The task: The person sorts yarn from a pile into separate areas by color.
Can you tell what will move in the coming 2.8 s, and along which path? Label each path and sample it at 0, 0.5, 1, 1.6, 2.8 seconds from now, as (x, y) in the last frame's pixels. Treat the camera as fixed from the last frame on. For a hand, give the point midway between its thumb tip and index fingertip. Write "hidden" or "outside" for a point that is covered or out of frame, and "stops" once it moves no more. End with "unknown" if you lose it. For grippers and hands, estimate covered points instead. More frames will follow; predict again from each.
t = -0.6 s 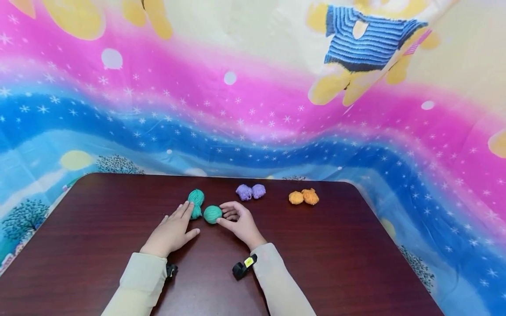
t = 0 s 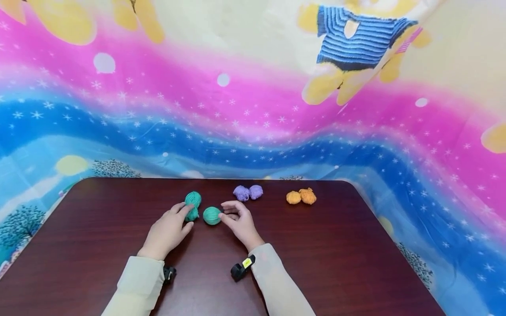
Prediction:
elongated green yarn bundle: (192, 205) (192, 206) (192, 205) (191, 212) (198, 219)
right hand: (223, 211) (235, 204) (236, 204) (236, 204) (233, 208)

